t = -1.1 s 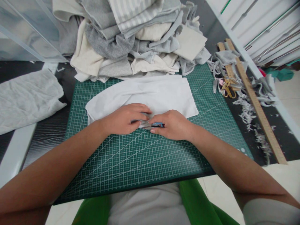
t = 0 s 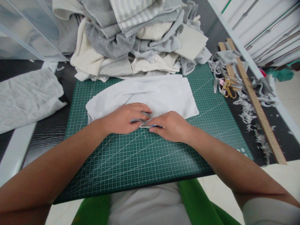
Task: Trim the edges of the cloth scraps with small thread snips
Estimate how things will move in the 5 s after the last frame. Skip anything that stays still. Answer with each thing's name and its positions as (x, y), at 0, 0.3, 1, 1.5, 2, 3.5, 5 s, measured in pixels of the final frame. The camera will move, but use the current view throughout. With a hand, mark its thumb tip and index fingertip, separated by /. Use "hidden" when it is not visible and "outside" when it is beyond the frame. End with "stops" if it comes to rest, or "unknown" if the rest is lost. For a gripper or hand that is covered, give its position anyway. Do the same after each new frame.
blue-handled thread snips: (152, 126) (152, 126) (151, 126) (151, 126) (150, 127) (161, 125) (161, 120)
left hand: (141, 122)/(150, 122) (141, 121)/(150, 122) (141, 121)/(150, 121) (140, 121)/(150, 122) (141, 121)/(151, 122) (120, 119)/(131, 107) (141, 124)/(146, 107)
right hand: (150, 129)/(147, 126) (151, 130)/(146, 125) (150, 129)/(147, 126) (149, 130)/(146, 124) (148, 129)/(147, 126) (159, 131)/(155, 127) (156, 130)/(152, 121)

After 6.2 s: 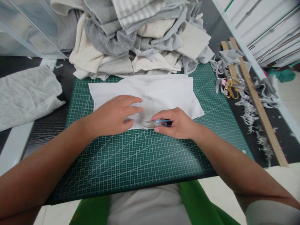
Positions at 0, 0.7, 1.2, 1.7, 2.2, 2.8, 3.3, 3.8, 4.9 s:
blue-handled thread snips: (158, 123) (155, 128) stops
left hand: (133, 119)/(142, 111) (141, 128)/(145, 122) stops
right hand: (155, 131)/(152, 122) (154, 132)/(150, 127) stops

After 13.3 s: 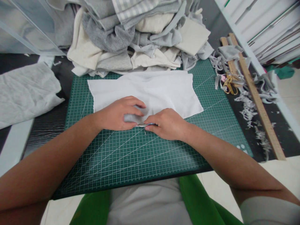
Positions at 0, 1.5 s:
blue-handled thread snips: (147, 125) (148, 110)
white cloth piece: (146, 98) (156, 95)
left hand: (138, 123)/(144, 118) (139, 117)/(143, 112)
right hand: (146, 127)/(145, 126) (154, 114)/(150, 109)

